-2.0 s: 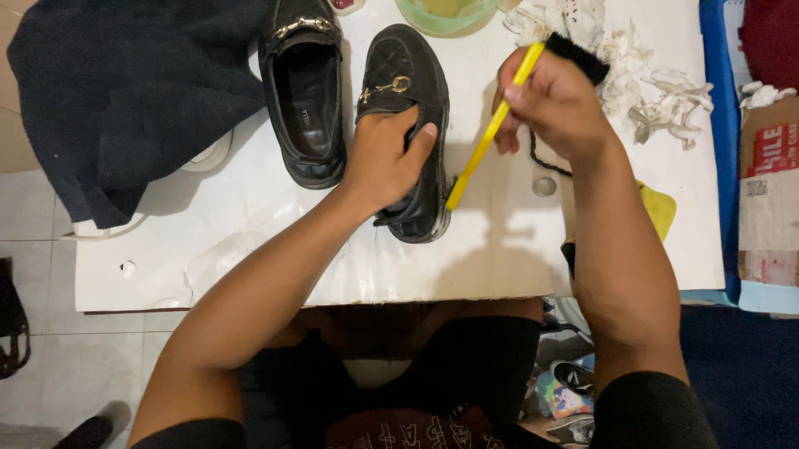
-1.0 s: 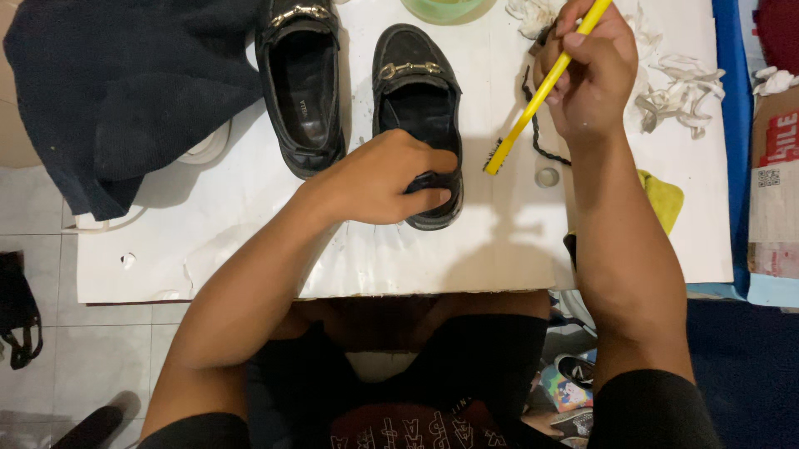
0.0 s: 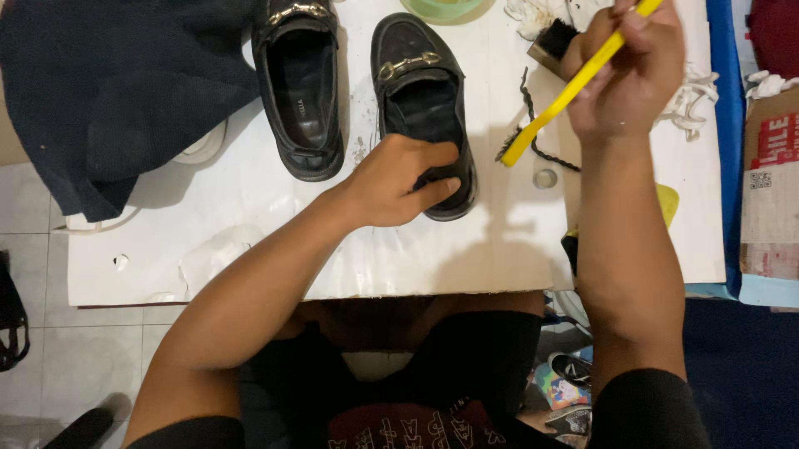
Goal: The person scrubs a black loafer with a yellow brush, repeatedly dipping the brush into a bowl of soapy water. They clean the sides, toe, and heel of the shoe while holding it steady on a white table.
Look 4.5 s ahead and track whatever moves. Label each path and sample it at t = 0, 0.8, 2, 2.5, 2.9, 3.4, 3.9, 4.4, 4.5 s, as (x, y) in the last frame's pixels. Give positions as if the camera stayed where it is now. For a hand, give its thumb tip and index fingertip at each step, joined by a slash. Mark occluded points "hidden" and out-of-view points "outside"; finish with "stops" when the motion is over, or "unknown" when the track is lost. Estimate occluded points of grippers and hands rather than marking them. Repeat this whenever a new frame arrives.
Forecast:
black loafer with gold buckle: (423, 116) (418, 116) (418, 120) (419, 119) (475, 116) (451, 223) (401, 249) (392, 247) (392, 239)
yellow long-handled brush: (578, 82) (631, 51) (588, 129) (657, 75) outside outside (622, 39) (568, 53) (542, 69)
left hand: (456, 182)/(429, 179) (440, 198)/(426, 184) (426, 139)/(427, 147) (454, 104)/(454, 116) (469, 60)/(462, 64) (406, 187)/(366, 210) (371, 221)/(355, 232) (416, 193)/(423, 157) (429, 213)/(416, 196)
right hand: (633, 18)/(617, 18) outside/(727, 0) (646, 113)/(625, 110) (722, 54)/(699, 53) outside outside (685, 18)/(659, 24) (611, 29)/(593, 38) (569, 52)/(565, 51)

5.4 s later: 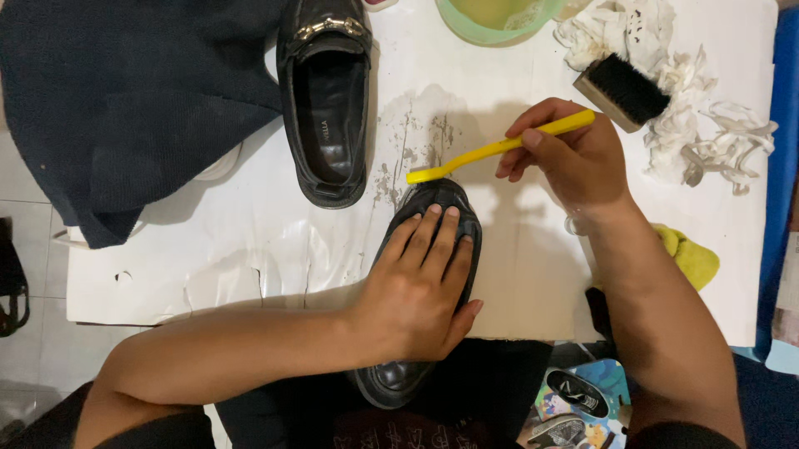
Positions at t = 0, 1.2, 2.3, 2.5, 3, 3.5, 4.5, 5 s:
yellow long-handled brush: (501, 146) (492, 143) (475, 144) (472, 147) (474, 142) (579, 66) (577, 29) (572, 43)
right hand: (521, 132)/(513, 136) (506, 126)/(509, 132) (485, 123)/(487, 134) (486, 126)/(483, 138) (489, 122)/(488, 132) (618, 59)/(606, 58) (614, 47)/(588, 26) (602, 67)/(584, 43)

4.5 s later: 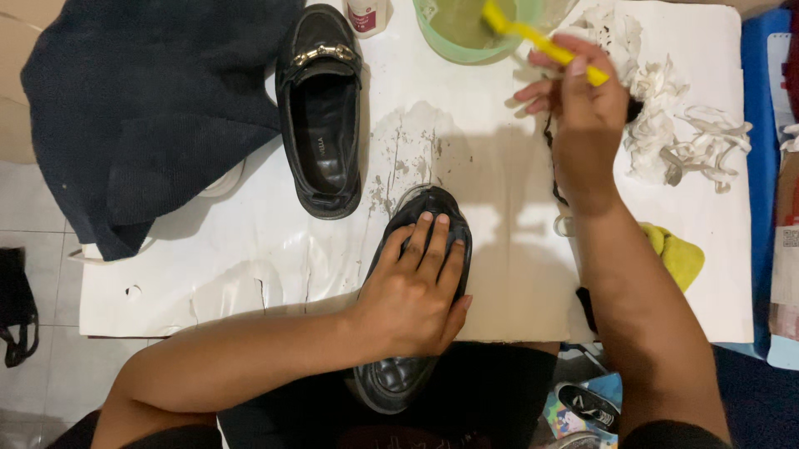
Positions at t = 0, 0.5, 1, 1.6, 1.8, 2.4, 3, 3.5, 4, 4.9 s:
yellow long-handled brush: (544, 44) (541, 57) (561, 55) (524, 116) (531, 118) (481, 160) (486, 163) (495, 158) (473, 164) (512, 152)
right hand: (578, 58)/(555, 40) (569, 76)/(552, 56) (585, 76)/(577, 61) (539, 100)/(526, 112) (555, 99)/(539, 114) (493, 153)/(484, 156) (489, 160)/(493, 162) (500, 153)/(503, 156) (473, 162)/(480, 164) (512, 145)/(519, 150)

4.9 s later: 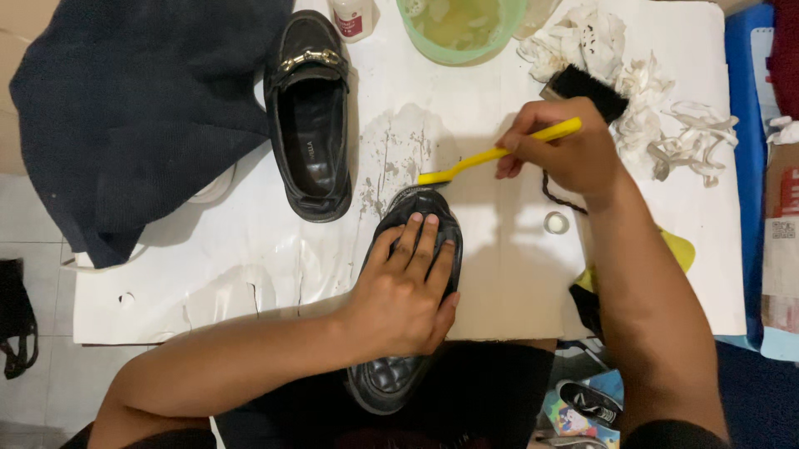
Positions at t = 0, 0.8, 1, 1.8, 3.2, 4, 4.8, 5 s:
black loafer with gold buckle: (403, 299) (412, 302) (415, 277) (405, 259) (401, 261) (404, 261) (398, 259) (398, 259)
yellow long-handled brush: (499, 151) (557, 87) (564, 80) (603, 50) (511, 154) (517, 142) stops
left hand: (458, 293)/(454, 243) (396, 230)/(405, 221) (418, 194)/(419, 193) (452, 203)/(415, 212) (445, 204)/(412, 206) (442, 201)/(424, 206) (440, 193)/(406, 199) (435, 191)/(421, 202)
right hand: (500, 144)/(507, 149) (586, 76)/(573, 82) (597, 70)/(580, 75) (650, 53)/(630, 52) (515, 127)/(517, 137) (530, 114)/(517, 119) (535, 116)/(531, 126) (539, 116)/(525, 119)

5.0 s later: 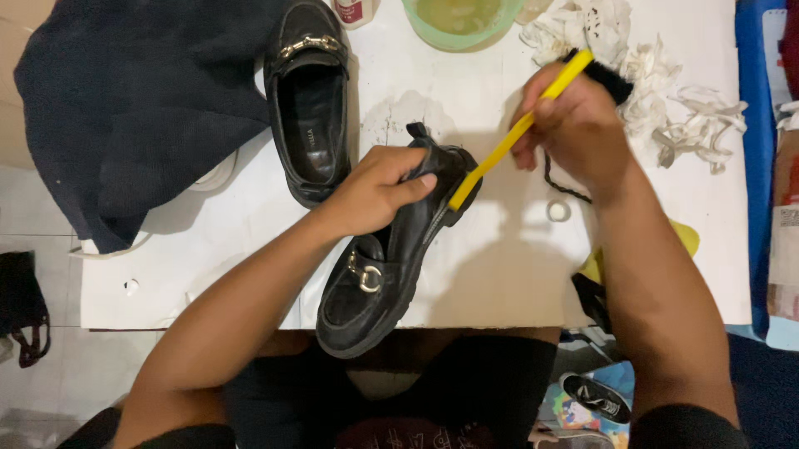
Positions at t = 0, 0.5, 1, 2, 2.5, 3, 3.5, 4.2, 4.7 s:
black loafer with gold buckle: (396, 246) (393, 244) (392, 244) (390, 242) (390, 241) (394, 249) (399, 251) (398, 258) (399, 269)
yellow long-handled brush: (519, 127) (510, 133) (501, 147) (511, 138) (501, 136) (507, 131) (559, 96) (570, 103) (541, 127)
left hand: (433, 178)/(419, 189) (430, 176)/(417, 188) (434, 175)/(405, 183) (430, 173)/(404, 181) (427, 171)/(419, 183) (435, 180)/(397, 182) (444, 190)/(411, 196) (449, 204)/(418, 206) (461, 233)/(441, 228)
right hand: (538, 101)/(524, 105) (528, 106)/(512, 113) (514, 123)/(507, 130) (526, 105)/(522, 119) (517, 108)/(507, 112) (526, 105)/(514, 105) (595, 54)/(576, 74) (603, 45)/(573, 79) (549, 82)/(535, 79)

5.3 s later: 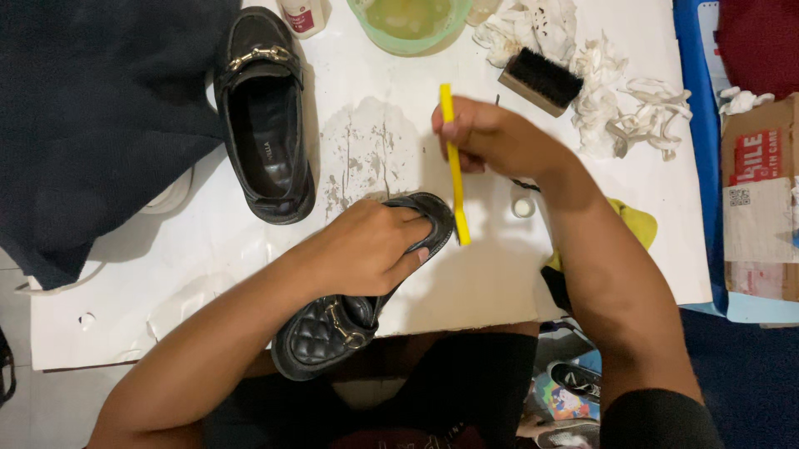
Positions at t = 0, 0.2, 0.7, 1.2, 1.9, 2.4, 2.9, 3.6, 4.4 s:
black loafer with gold buckle: (365, 284) (362, 284) (363, 285) (363, 285) (364, 286) (362, 284) (361, 277) (361, 260) (359, 261)
yellow long-handled brush: (453, 163) (452, 150) (444, 166) (449, 165) (459, 146) (467, 130) (509, 107) (459, 25) (465, 22)
left hand: (426, 253)/(415, 248) (427, 253)/(417, 249) (427, 254)/(417, 250) (428, 253)/(417, 249) (428, 252)/(418, 250) (426, 254)/(408, 246) (417, 231)/(394, 231) (402, 197)/(379, 207) (397, 191)/(371, 204)
right hand: (442, 128)/(439, 146) (446, 113)/(442, 126) (432, 131)/(428, 142) (439, 139)/(434, 140) (457, 119)/(449, 116) (463, 100)/(466, 114) (518, 63)/(515, 71) (487, 28)/(470, 23) (502, 33)/(481, 21)

